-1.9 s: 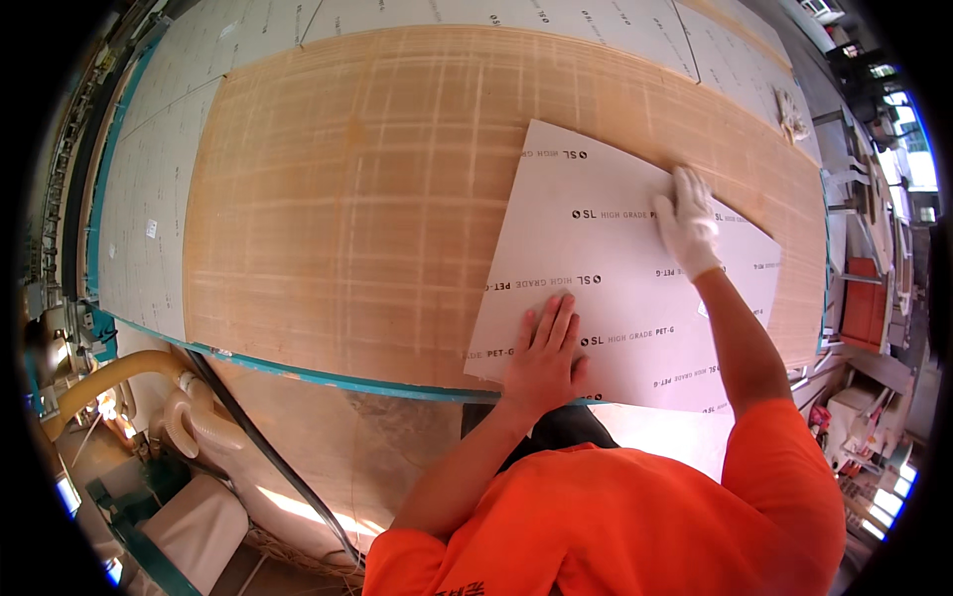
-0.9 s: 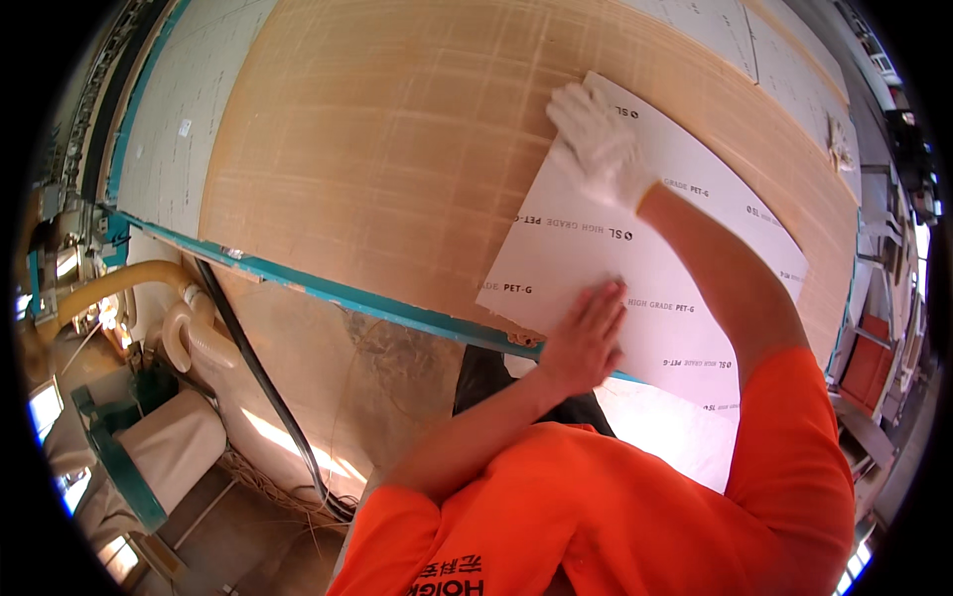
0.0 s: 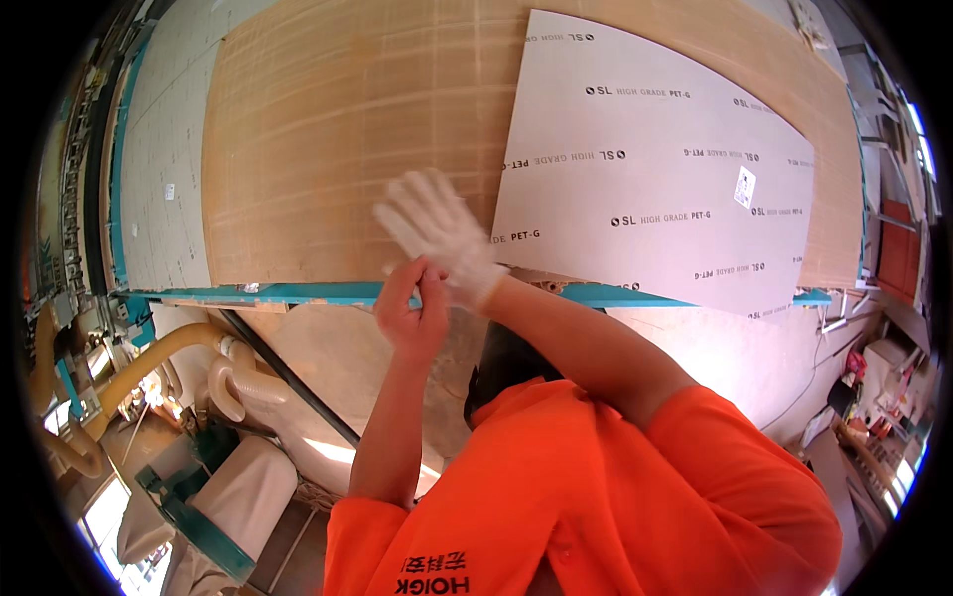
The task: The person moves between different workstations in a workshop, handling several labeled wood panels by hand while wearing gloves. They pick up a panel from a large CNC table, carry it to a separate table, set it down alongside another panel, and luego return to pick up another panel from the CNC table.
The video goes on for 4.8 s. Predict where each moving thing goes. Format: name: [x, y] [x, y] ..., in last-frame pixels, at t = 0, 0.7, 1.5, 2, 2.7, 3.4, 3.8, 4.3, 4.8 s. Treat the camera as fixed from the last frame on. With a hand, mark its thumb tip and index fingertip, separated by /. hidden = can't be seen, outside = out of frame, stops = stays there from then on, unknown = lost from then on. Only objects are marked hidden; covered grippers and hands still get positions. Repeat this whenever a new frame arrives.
grey film-covered wood panel: [666, 167] [666, 167] [666, 167] [666, 167] [666, 167] [666, 167] [666, 167] [660, 169] [771, 26]
small white sticker label: [744, 186] [744, 186] [744, 186] [744, 186] [723, 175] [721, 172] [731, 156] [597, 177] [474, 185]
left hand: [426, 267]/[427, 258] [388, 285]/[392, 280] [525, 196]/[534, 181] [633, 184]/[638, 169] [683, 189]/[677, 184] [689, 192]/[682, 187] [687, 149]/[682, 146] [519, 187]/[516, 199] [438, 212]/[442, 224]
right hand: [407, 269]/[390, 214] [399, 256]/[389, 205] [515, 212]/[535, 151] [790, 333]/[811, 337] [761, 326]/[787, 310] [749, 339]/[776, 321] [720, 331]/[747, 298] [703, 284]/[701, 244] unknown

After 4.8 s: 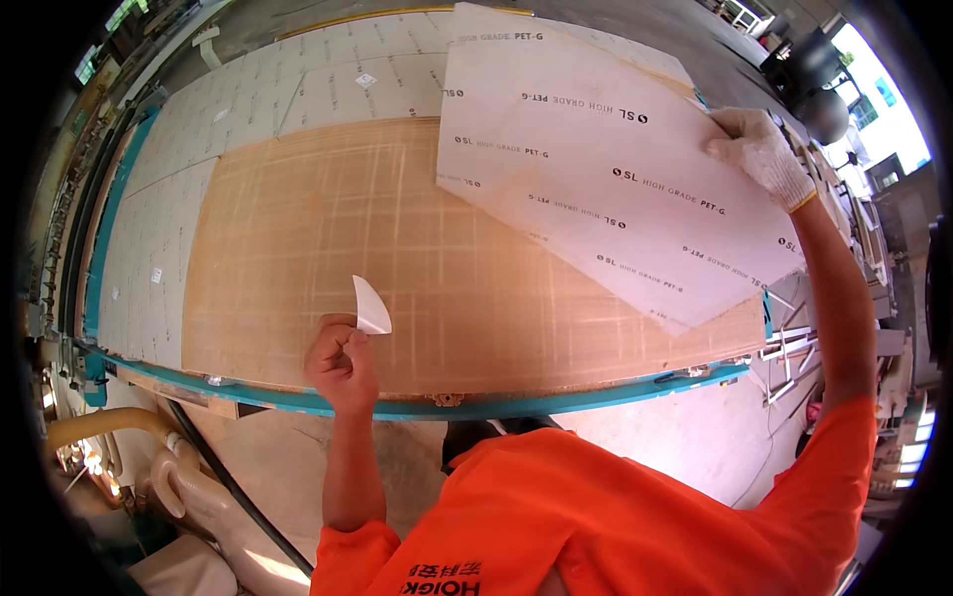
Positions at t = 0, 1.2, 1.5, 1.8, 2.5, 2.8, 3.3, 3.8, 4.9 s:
grey film-covered wood panel: [610, 156] [567, 281] [567, 281] [567, 281] [567, 281] [567, 281] [567, 281] [567, 281] [577, 277]
small white sticker label: [369, 308] [481, 342] [529, 297] [593, 256] [647, 310] stops
left hand: [357, 330]/[359, 338] [437, 365]/[437, 376] [478, 316]/[480, 324] [573, 277]/[572, 276] [552, 334]/[555, 289] [541, 335]/[551, 291] [541, 332]/[551, 287] [543, 329]/[555, 288] [475, 214]/[443, 174]
right hand: [712, 148]/[705, 134] [504, 297]/[527, 243] [484, 422]/[469, 371] [609, 384]/[620, 343] [609, 380]/[633, 344] [645, 350]/[673, 322] [586, 409]/[616, 365] [671, 331]/[700, 305] [610, 411]/[605, 399]

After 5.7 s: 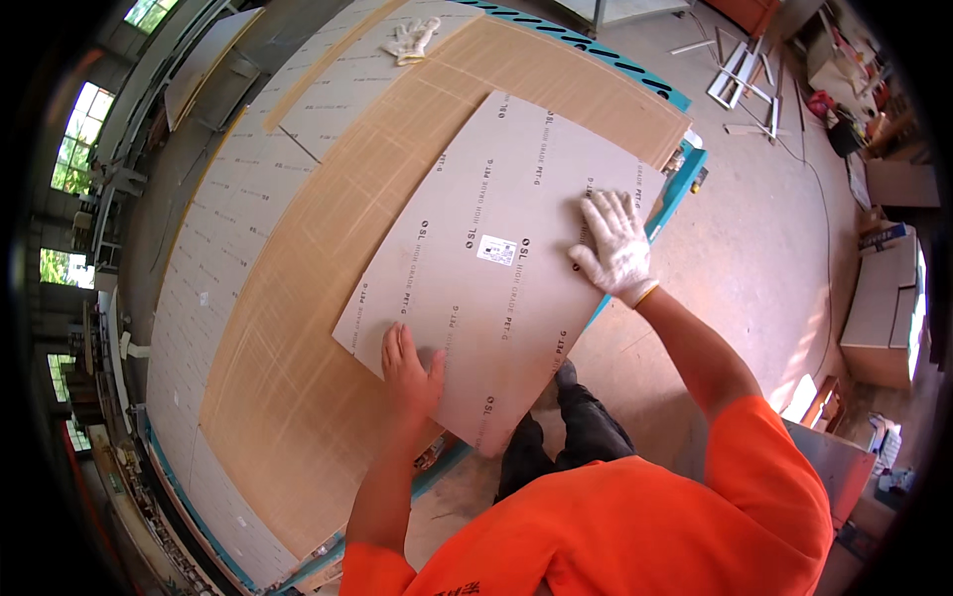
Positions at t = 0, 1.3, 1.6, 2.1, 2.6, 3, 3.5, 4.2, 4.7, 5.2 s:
grey film-covered wood panel: [499, 261] [502, 263] [502, 263] [502, 263] [502, 263] [502, 263] [502, 263] [508, 267] [482, 282] [497, 292]
left hand: [439, 357]/[404, 329] [449, 351]/[425, 315] [458, 339]/[432, 306] [433, 333]/[421, 301] unknown
right hand: [575, 249]/[590, 201] [614, 187]/[628, 135] [475, 446]/[465, 383] [462, 442]/[474, 376] [546, 314]/[573, 267] [489, 394]/[512, 333] [639, 156]/[664, 121] [569, 382]/[587, 350] [590, 272]/[604, 226] [518, 465]/[521, 416]

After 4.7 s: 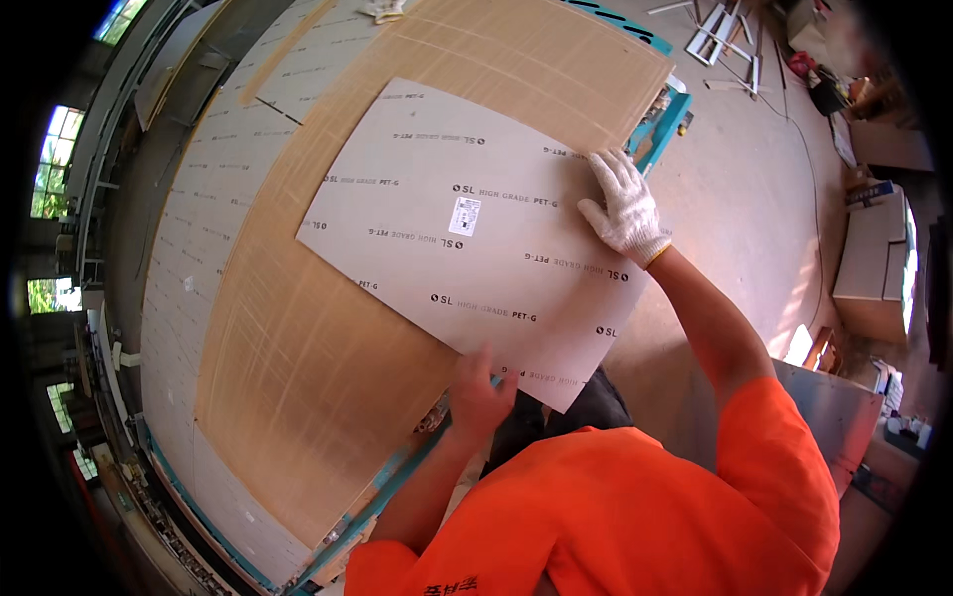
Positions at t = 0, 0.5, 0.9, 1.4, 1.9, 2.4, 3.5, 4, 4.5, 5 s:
grey film-covered wood panel: [476, 226] [493, 234] [493, 234] [493, 234] [493, 234] [503, 236] [550, 120] stops
left hand: [517, 375]/[489, 342] [471, 290]/[448, 249] [465, 295]/[444, 253] [468, 267]/[447, 228] [471, 267]/[448, 227] [501, 291]/[464, 254] [439, 214]/[421, 184] [441, 212]/[420, 180] [458, 199]/[438, 168] [451, 198]/[451, 174]
right hand: [588, 203]/[598, 157] [536, 408]/[533, 354] [683, 153]/[707, 136] [497, 467]/[489, 431] [519, 469]/[509, 450] [612, 325]/[605, 320] [508, 215]/[522, 145] [700, 80]/[724, 64] [461, 250]/[474, 182] [504, 199]/[533, 149]

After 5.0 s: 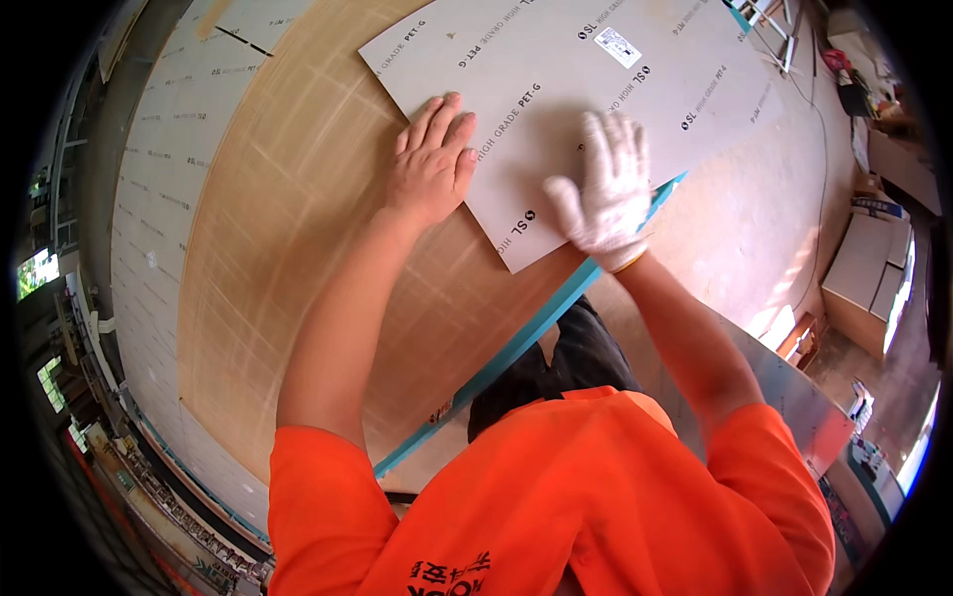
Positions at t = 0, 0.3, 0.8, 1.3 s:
grey film-covered wood panel: [603, 74] [603, 74] [603, 74] [578, 72]
left hand: [468, 155]/[468, 123] [454, 161]/[453, 125] [425, 175]/[421, 143] [406, 169]/[357, 186]
right hand: [548, 177]/[594, 119] [481, 229]/[517, 150] [762, 71]/[788, 60] [731, 73]/[722, 85]

